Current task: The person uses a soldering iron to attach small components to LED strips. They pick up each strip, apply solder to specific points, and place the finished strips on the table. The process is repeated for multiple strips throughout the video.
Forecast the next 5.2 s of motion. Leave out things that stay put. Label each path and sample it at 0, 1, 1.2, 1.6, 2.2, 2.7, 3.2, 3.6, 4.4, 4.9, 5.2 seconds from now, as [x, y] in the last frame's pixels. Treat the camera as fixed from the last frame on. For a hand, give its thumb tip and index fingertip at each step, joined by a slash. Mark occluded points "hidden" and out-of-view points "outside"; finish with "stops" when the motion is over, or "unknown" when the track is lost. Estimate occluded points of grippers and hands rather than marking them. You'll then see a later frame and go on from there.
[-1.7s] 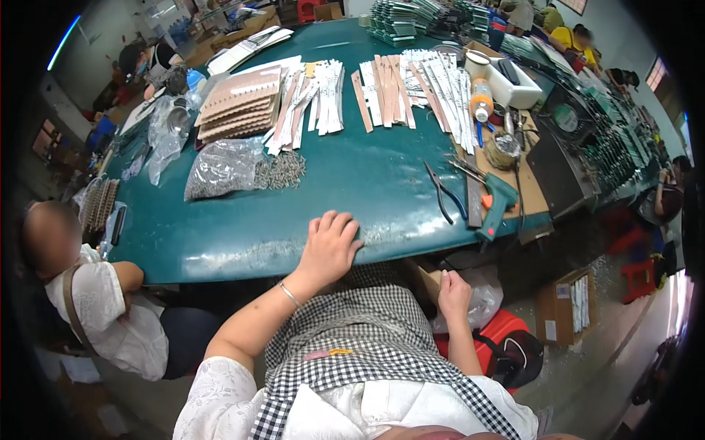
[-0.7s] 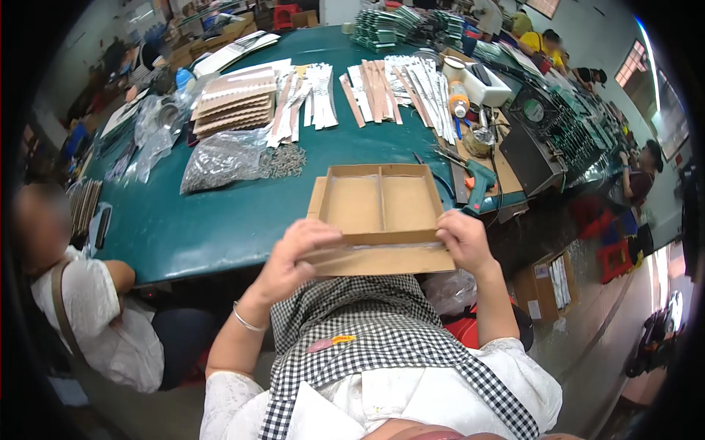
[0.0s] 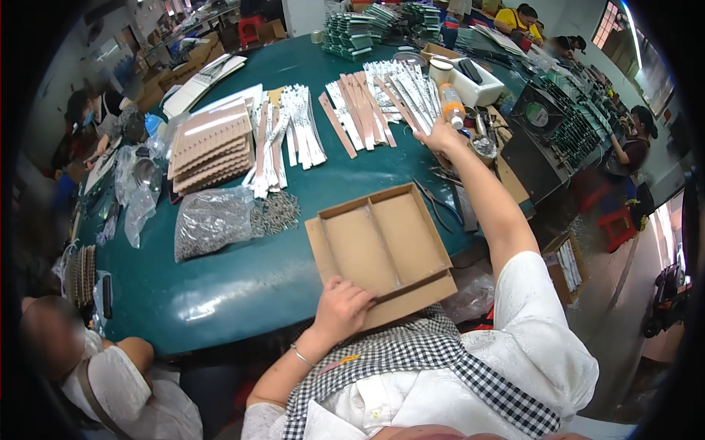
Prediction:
divided cardboard tray: [380, 253] [378, 254] [379, 256] [378, 253] [377, 255] [378, 254] [373, 250] [393, 248] stops
bundle of white LED strips: [414, 97] [411, 94] [411, 94] [413, 93] [403, 88] [407, 89] [453, 109] [441, 178] [391, 235] [364, 201] [391, 114]
dark blue-handled pliers: [436, 205] [436, 205] [436, 205] [436, 205] [436, 205] [436, 205] [436, 205] [436, 205] [433, 202] [483, 181] [505, 171]
left hand: [372, 303]/[374, 295] [373, 296]/[373, 286] [373, 295]/[372, 286] [374, 293]/[372, 286] [370, 290]/[371, 284] [371, 289]/[372, 284] [365, 285]/[363, 278] [380, 230]/[386, 188] [351, 213]/[384, 194] [331, 189]/[348, 155] [390, 129]/[403, 114]
right hand: [414, 135]/[441, 120] [419, 124]/[437, 109] [417, 122]/[432, 106] [417, 120]/[438, 102] [407, 118]/[427, 99] [416, 106]/[424, 97] [451, 123]/[443, 113] [445, 246]/[412, 207] [432, 218]/[437, 221] [488, 206]/[491, 207] [507, 186]/[512, 187]

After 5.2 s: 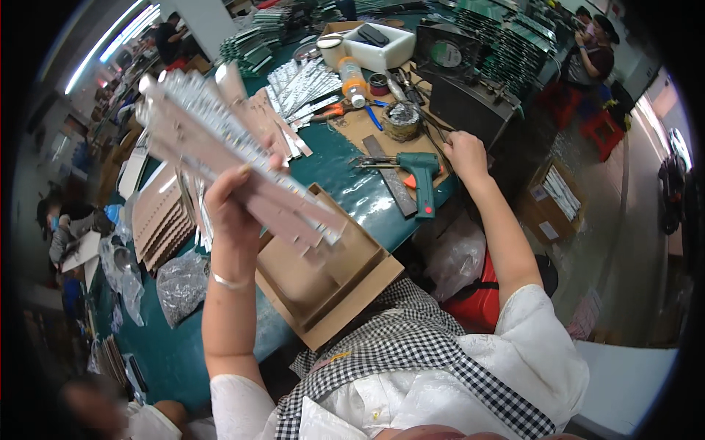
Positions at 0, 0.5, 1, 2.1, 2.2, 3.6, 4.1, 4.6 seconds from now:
bundle of white LED strips: [237, 159] [384, 186] [361, 202] [386, 195] [386, 196] [377, 183] stops
green soldering gun: [418, 170] [467, 172] [522, 176] [476, 224] [476, 223] [438, 188] [382, 265] [369, 239]
single white LED strip: hidden hidden hidden hidden hidden [362, 176] [340, 261] [333, 265]
left hand: [242, 175]/[268, 139] [362, 193]/[382, 158] [360, 194]/[380, 185] [372, 186]/[398, 171] [371, 187]/[397, 171] [281, 288]/[275, 283] [246, 274]/[241, 275] [250, 276]/[244, 272]
right hand: [446, 145]/[452, 143] [412, 190]/[437, 173] [512, 186]/[508, 174] [448, 238]/[467, 224] [447, 237]/[467, 222] [451, 230]/[465, 176] [407, 301]/[412, 261] [390, 278]/[390, 250]

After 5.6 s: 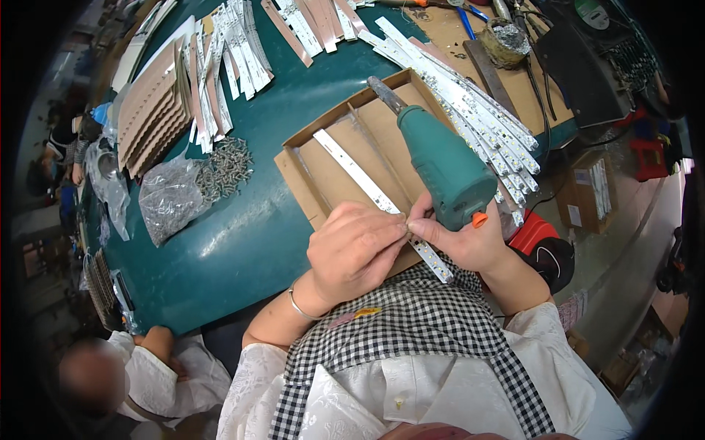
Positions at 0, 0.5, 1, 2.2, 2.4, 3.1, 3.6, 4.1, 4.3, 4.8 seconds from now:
green soldering gun: [443, 163] [437, 168] [416, 182] [445, 198] [447, 198] [449, 207] [509, 214] [511, 205] [533, 181] [494, 176]
single white LED strip: [383, 202] [383, 202] [380, 200] [386, 205] [386, 206] [387, 202] [390, 203] [390, 204] [382, 203] [365, 194]
small electronic component: [407, 223] [400, 227] [397, 230] [374, 200] [375, 201] [380, 199] [380, 201] [379, 201] hidden hidden
left hand: [397, 236]/[402, 227] [391, 237]/[391, 233] [395, 241]/[393, 233] [366, 204]/[368, 205] [365, 205]/[369, 206] [368, 207]/[371, 207] [369, 209]/[368, 210] [369, 208]/[368, 209] [365, 206]/[363, 208] [418, 291]/[406, 211]
right hand: [412, 223]/[416, 199] [410, 226]/[413, 180] [409, 235]/[413, 173] [428, 241]/[430, 187] [428, 240]/[430, 190] [431, 249]/[434, 196] [500, 263]/[491, 217] [508, 254]/[490, 210] [541, 226]/[498, 192] [492, 261]/[440, 166]

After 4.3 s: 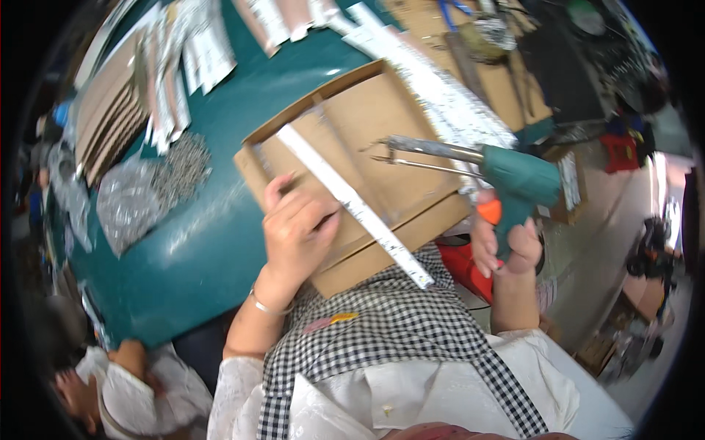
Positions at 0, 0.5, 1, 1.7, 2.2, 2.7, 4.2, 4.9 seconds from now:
green soldering gun: [515, 181] [484, 181] [327, 267] [498, 214] [392, 207] [279, 194] [494, 190] [408, 142]
single white LED strip: [352, 202] [392, 294] stops
thin solder wire: hidden hidden hidden hidden hidden hidden [541, 277] [482, 252]
left hand: [334, 206]/[332, 209] [396, 299]/[383, 216] [412, 312]/[397, 215] [494, 298]/[497, 244] [451, 276]/[439, 262] [413, 251]/[378, 240] [491, 266]/[467, 180] [439, 223]/[379, 138]
right hand: [524, 229]/[477, 191] [482, 274]/[424, 168] [495, 210]/[491, 198] [568, 275]/[555, 280] [447, 271]/[434, 273] [448, 271]/[437, 274] [577, 280]/[563, 267] [520, 320]/[528, 315]

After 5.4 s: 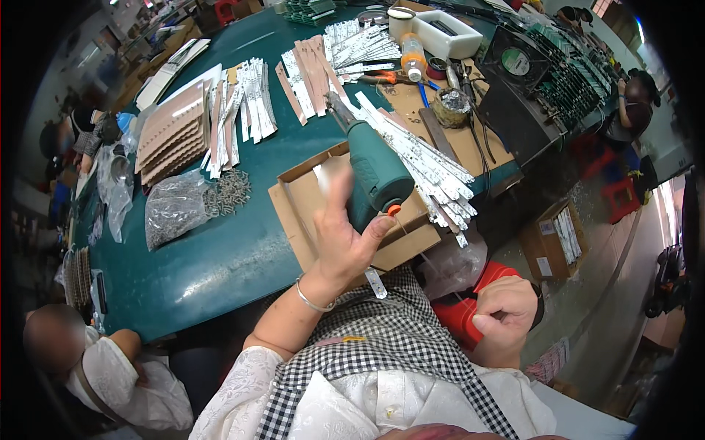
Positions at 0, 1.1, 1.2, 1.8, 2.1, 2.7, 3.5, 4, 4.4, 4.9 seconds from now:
green soldering gun: [377, 170] [405, 192] [408, 192] [414, 188] [398, 174] [376, 178] [336, 155] [379, 170] [360, 168] [374, 155]
thin solder wire: [432, 262] [436, 247] [434, 246] [447, 241] [440, 243] [400, 235] [434, 251] [433, 248] [433, 245] [433, 241]
left hand: [398, 216]/[360, 165] [421, 236]/[387, 182] [422, 237]/[389, 183] [432, 236]/[395, 180] [420, 214]/[379, 169] [441, 255]/[407, 204] [405, 213]/[368, 153] [418, 234]/[398, 193] [402, 228]/[381, 186] [402, 197]/[363, 153]
right hand: [472, 318]/[484, 316] [442, 250]/[438, 263] [440, 244]/[435, 257] [454, 252]/[452, 260] [452, 269]/[447, 276] [440, 248]/[438, 252] [446, 281]/[447, 282] [455, 272]/[451, 273] [463, 280]/[466, 279] [468, 280]/[471, 285]

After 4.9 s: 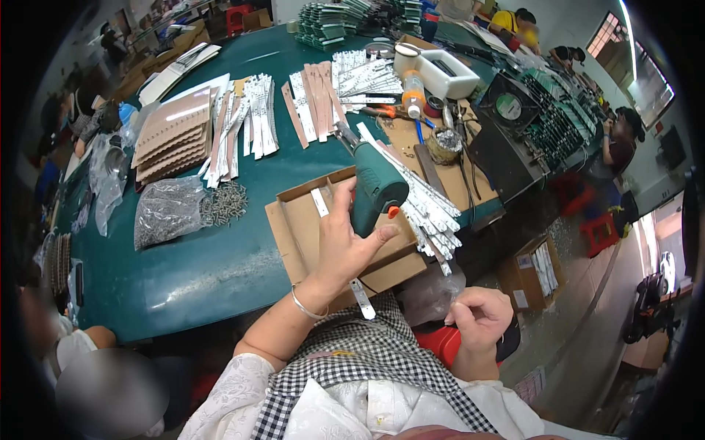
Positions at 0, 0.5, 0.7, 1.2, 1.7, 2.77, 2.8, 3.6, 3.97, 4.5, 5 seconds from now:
green soldering gun: [378, 185] [386, 192] [394, 196] [414, 212] [421, 218] [430, 219] [431, 219] [432, 219] [485, 261] [526, 276] [523, 269]
thin solder wire: [424, 267] [425, 273] [426, 267] [432, 258] [435, 261] [442, 261] [443, 262] [444, 262] hidden hidden hidden
left hand: [401, 225]/[367, 182] [405, 233]/[371, 183] [411, 242]/[379, 187] [425, 257]/[399, 199] [428, 263]/[404, 205] [431, 266]/[408, 208] [431, 266]/[408, 208] [434, 265]/[409, 207] [454, 283]/[457, 228] [361, 117]/[364, 115] [370, 126]/[367, 120]
right hand: [455, 303]/[458, 308] [439, 298]/[444, 305] [439, 287]/[440, 294] [435, 266]/[430, 268] [438, 263]/[432, 268] [446, 262]/[443, 264] [446, 261]/[444, 264] [447, 268]/[450, 263] [449, 292]/[440, 248] [510, 292]/[498, 254] [512, 286]/[495, 261]

